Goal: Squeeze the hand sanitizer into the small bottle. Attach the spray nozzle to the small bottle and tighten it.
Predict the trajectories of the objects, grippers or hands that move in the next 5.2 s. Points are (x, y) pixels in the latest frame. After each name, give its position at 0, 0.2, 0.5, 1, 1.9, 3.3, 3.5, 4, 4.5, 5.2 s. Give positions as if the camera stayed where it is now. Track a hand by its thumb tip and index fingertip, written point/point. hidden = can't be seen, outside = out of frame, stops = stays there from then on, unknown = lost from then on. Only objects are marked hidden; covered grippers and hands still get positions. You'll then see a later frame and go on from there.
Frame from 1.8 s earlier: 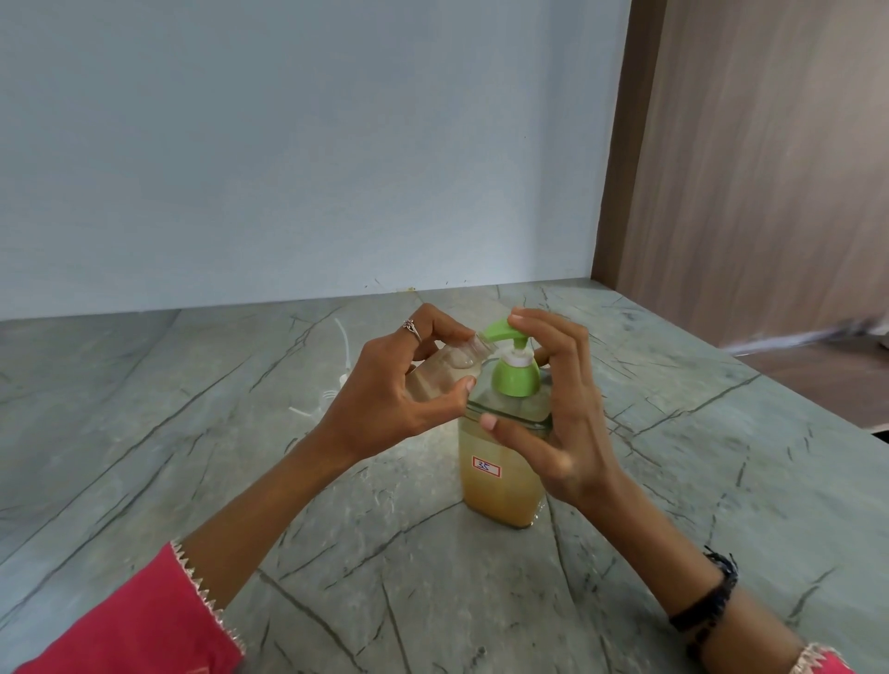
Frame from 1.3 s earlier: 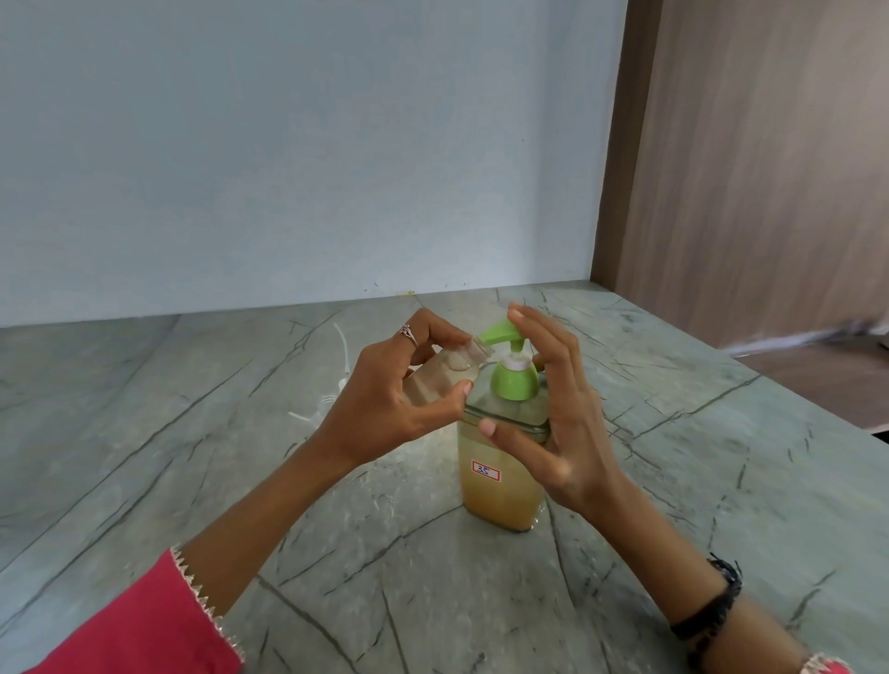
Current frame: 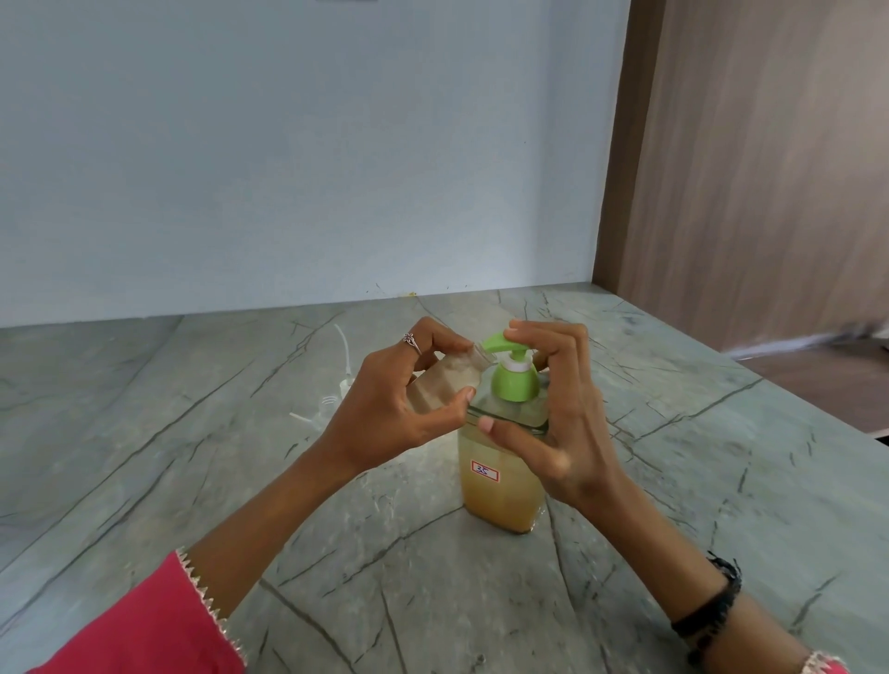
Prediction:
small slim clear spray bottle: (443, 379) (443, 376) (444, 378) (446, 378) (454, 380) (311, 471) (306, 471) (309, 479) stops
blue spray nozzle with dip tube: hidden hidden hidden hidden (350, 436) (350, 436) (350, 436) (358, 431) (357, 391) (356, 369)
left hand: (481, 388)/(473, 348) (480, 384)/(471, 344) (480, 384)/(471, 344) (479, 386)/(471, 347) (492, 383)/(469, 335) (355, 468)/(298, 421) (349, 466)/(291, 424) (352, 475)/(293, 435) (358, 476)/(303, 439) (349, 465)/(299, 438)
right hand: (480, 410)/(506, 329) (483, 409)/(511, 310) (483, 409)/(506, 315) (483, 409)/(514, 310) (482, 408)/(505, 318) (378, 418)/(360, 386) (390, 428)/(370, 390) (369, 428)/(369, 418) (380, 395)/(369, 373) (381, 360)/(383, 338)

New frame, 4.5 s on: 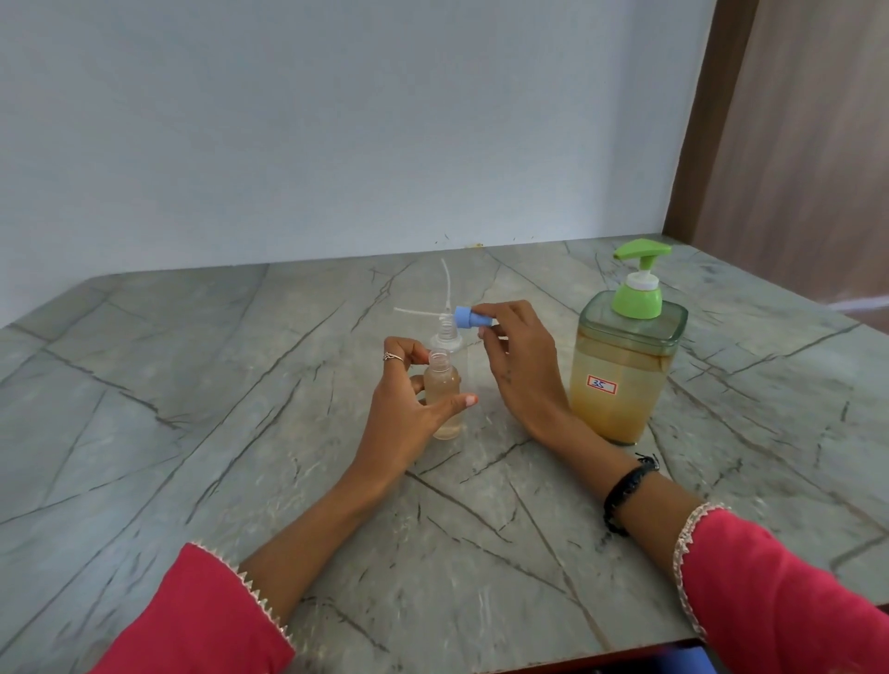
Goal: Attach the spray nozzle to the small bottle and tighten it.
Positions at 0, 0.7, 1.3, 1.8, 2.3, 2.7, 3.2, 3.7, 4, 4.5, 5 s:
blue spray nozzle with dip tube: (471, 318) (504, 282) (512, 293) (470, 320) (449, 343) (450, 356) stops
right hand: (488, 324)/(476, 305) (516, 280)/(519, 259) (521, 291)/(524, 269) (474, 314)/(474, 292) (458, 329)/(439, 307) (466, 333)/(441, 317) (458, 334)/(444, 314) (446, 344)/(440, 323) (430, 359)/(454, 295) (483, 332)/(472, 297) (481, 320)/(476, 301)

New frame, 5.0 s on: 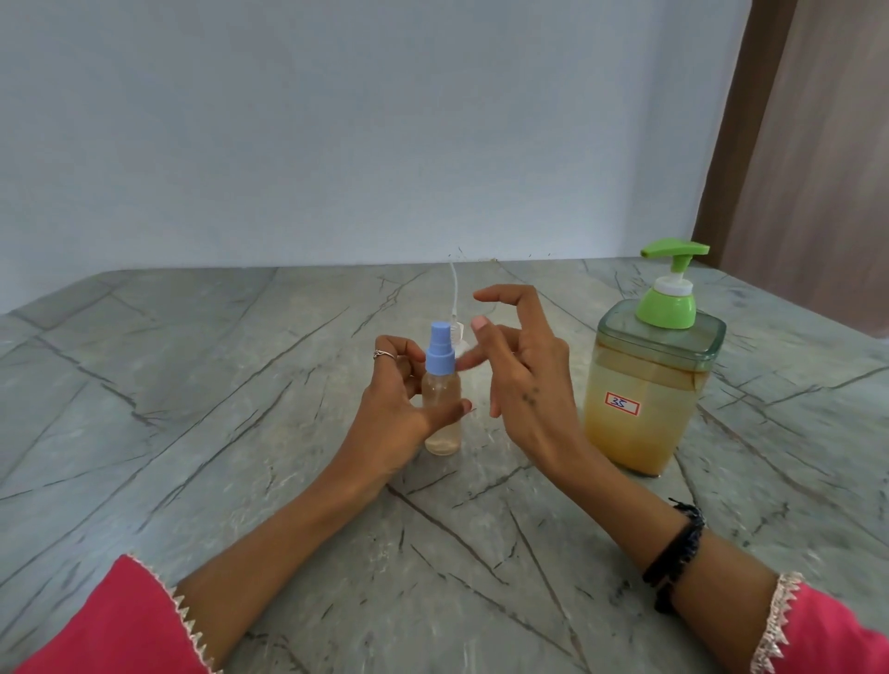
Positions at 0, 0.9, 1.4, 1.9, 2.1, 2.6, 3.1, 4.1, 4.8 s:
left hand: (469, 397)/(426, 356) (467, 396)/(423, 355) (470, 399)/(425, 350) (476, 402)/(424, 332) (474, 402)/(422, 327) (477, 400)/(462, 370) (487, 410)/(470, 376) (484, 406)/(464, 370) (470, 400)/(456, 373)
right hand: (481, 314)/(476, 295) (436, 362)/(459, 298) (436, 369)/(452, 304) (445, 374)/(446, 315) (428, 370)/(460, 316) (440, 362)/(447, 314) (441, 327)/(469, 317) (489, 400)/(476, 361) (485, 357)/(515, 336)

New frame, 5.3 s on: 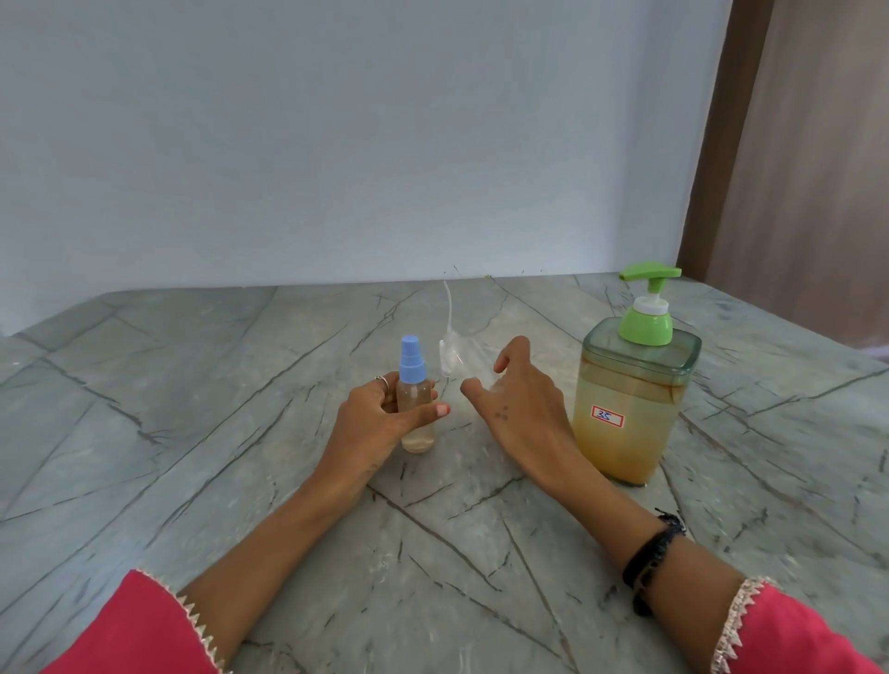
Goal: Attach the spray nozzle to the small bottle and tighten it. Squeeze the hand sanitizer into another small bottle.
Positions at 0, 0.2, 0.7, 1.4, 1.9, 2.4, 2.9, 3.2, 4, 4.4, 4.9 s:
small slim clear spray bottle: (415, 413) (396, 400) (377, 377) (378, 364) stops
blue spray nozzle with dip tube: (411, 360) (390, 349) (371, 332) (372, 323) stops
small wider clear plastic bottle: (474, 366) (471, 356) (461, 357) (471, 363) (456, 362) (463, 347) (495, 339) (523, 328) (504, 307) stops
left hand: (446, 406)/(433, 381) (428, 384)/(409, 366) (407, 375)/(375, 354) (396, 362)/(341, 329) (472, 370)/(446, 347) (472, 354)/(453, 333) (515, 359)/(493, 328) (544, 334)/(531, 308) (523, 321)/(510, 292) (524, 320)/(512, 285) (520, 318)/(508, 284)
right hand: (465, 373)/(493, 364) (462, 367)/(494, 353) (454, 383)/(470, 357) (451, 389)/(468, 358) (447, 388)/(475, 352) (498, 358)/(497, 303) (675, 313)/(683, 277) (634, 295)/(628, 244) (577, 280)/(587, 242) (569, 285)/(579, 254) (564, 286)/(560, 246)

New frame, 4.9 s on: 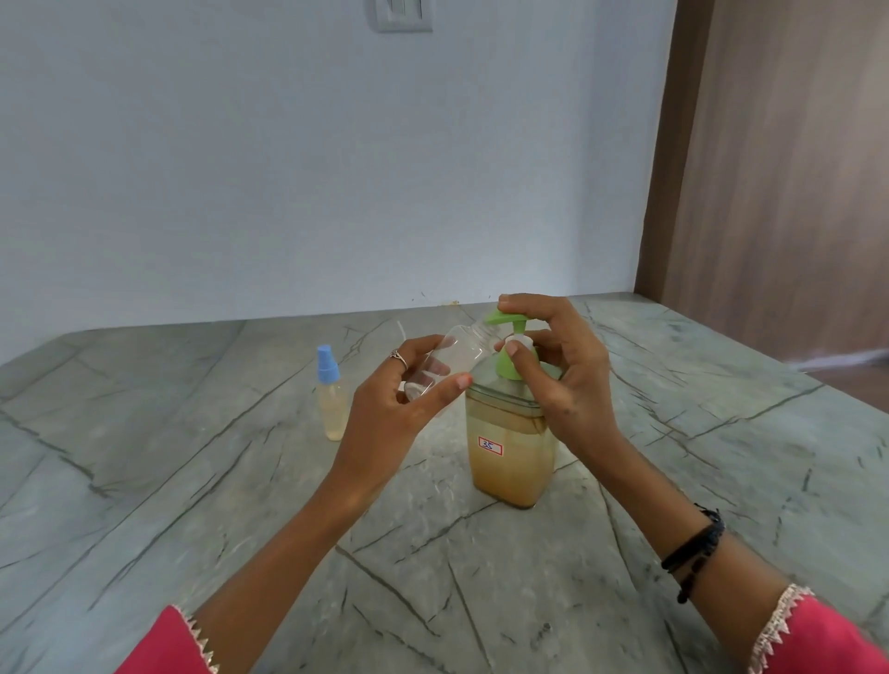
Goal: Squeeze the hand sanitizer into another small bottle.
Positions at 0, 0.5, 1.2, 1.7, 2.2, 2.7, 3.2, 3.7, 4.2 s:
right hand: (507, 337)/(501, 301) (524, 326)/(503, 305) (526, 327)/(504, 310) (523, 315)/(502, 335) (531, 316)/(505, 319) (536, 317)/(506, 314) (537, 312)/(508, 321) (531, 296)/(515, 328) (536, 318)/(503, 313)

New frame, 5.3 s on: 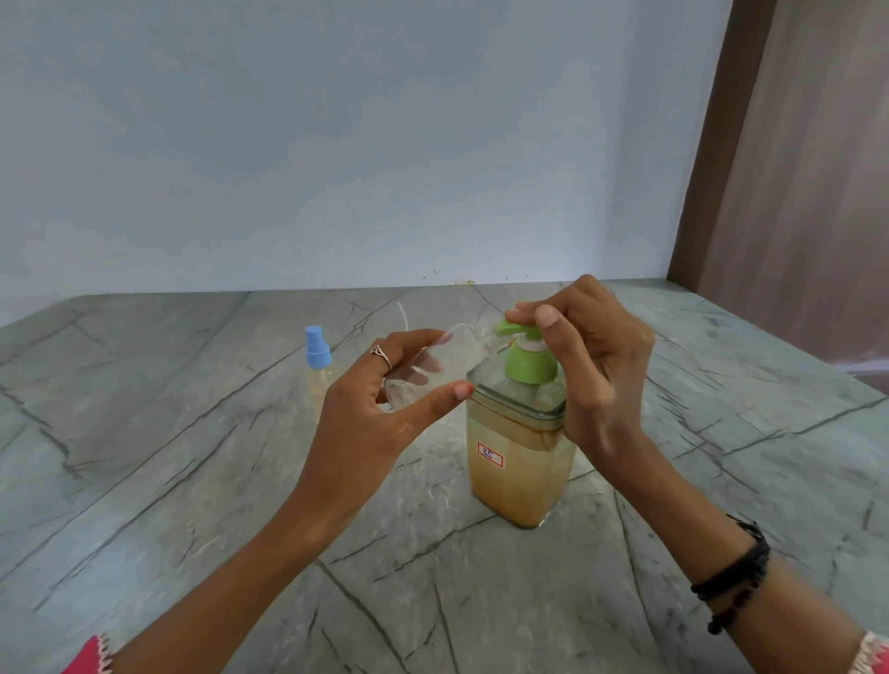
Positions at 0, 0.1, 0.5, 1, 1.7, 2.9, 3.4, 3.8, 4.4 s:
right hand: (548, 301)/(510, 311) (550, 303)/(512, 311) (561, 305)/(515, 297) (557, 305)/(515, 307) (537, 310)/(512, 312) (486, 383)/(518, 294) (489, 385)/(519, 298) (483, 394)/(525, 273) (483, 394)/(522, 295)

